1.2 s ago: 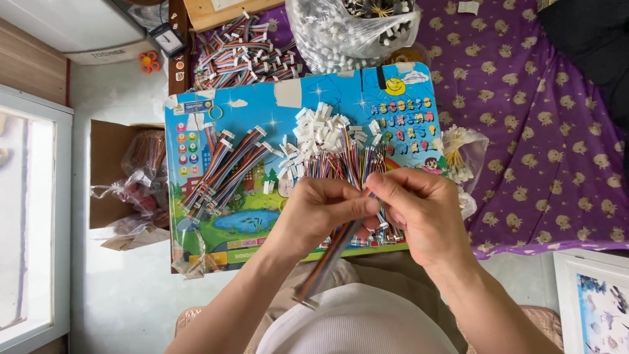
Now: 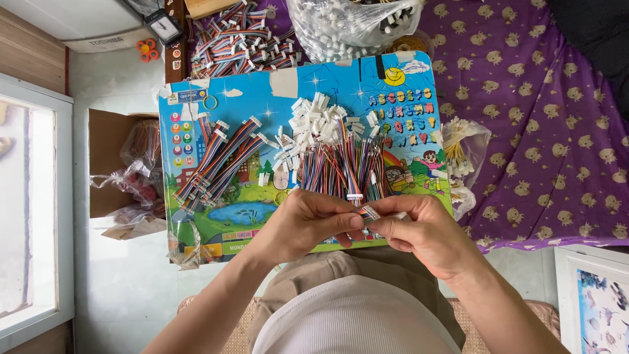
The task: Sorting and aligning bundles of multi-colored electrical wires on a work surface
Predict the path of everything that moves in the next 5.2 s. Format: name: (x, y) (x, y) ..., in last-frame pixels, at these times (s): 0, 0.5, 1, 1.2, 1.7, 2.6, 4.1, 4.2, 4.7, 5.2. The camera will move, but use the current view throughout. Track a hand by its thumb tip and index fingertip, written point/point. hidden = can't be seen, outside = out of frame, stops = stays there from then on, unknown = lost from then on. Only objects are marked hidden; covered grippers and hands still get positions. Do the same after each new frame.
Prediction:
multi-colored wire bundle: (319, 228) (305, 237) (299, 235) (300, 235) (298, 237) (297, 240) (313, 221) (312, 222) (313, 224) (322, 214)
small white plastic connector: (371, 211) (373, 219) (368, 218) (367, 217) (366, 219) (362, 219) (359, 209) (357, 209) (351, 218) (353, 209)
left hand: (360, 222)/(364, 225) (355, 231)/(359, 233) (353, 228)/(358, 230) (353, 230)/(356, 231) (353, 233)/(356, 234) (351, 234)/(352, 236) (342, 224)/(343, 236) (341, 221)/(342, 238) (341, 223)/(342, 241) (340, 218)/(333, 233)
right hand: (368, 223)/(359, 215) (382, 222)/(369, 207) (377, 222)/(364, 206) (375, 221)/(363, 204) (376, 223)/(365, 207) (368, 224)/(359, 211) (362, 218)/(357, 208) (358, 217)/(354, 209) (346, 221)/(345, 216) (355, 216)/(350, 206)

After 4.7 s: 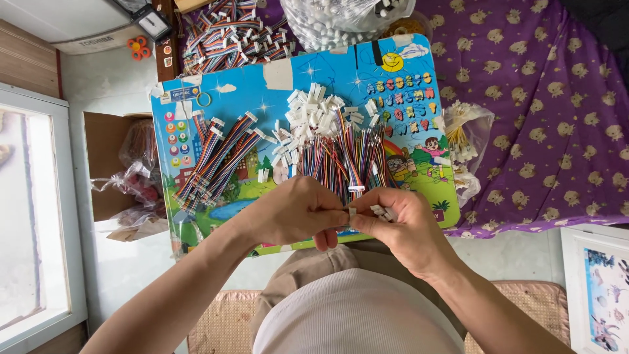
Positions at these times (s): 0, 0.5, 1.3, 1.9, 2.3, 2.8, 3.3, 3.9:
multi-colored wire bundle: (313, 220) (321, 209) (229, 157) stops
multi-colored wire bundle: (349, 156) (349, 156) (348, 159) (332, 158) (329, 151) (347, 162) (328, 173) (346, 226)
left hand: (342, 218)/(344, 236) (340, 212)/(334, 228) (370, 192)/(348, 189) (360, 208)/(370, 202) (357, 186)/(359, 205) (360, 182)/(367, 195) (322, 139)/(334, 138) (371, 200)/(366, 216)
right hand: (347, 215)/(346, 210) (356, 209)/(350, 199) (390, 174)/(383, 178) (357, 215)/(351, 218) (355, 209)/(357, 218) (354, 215)/(362, 227) (365, 236)/(362, 248) (385, 162)/(406, 203)

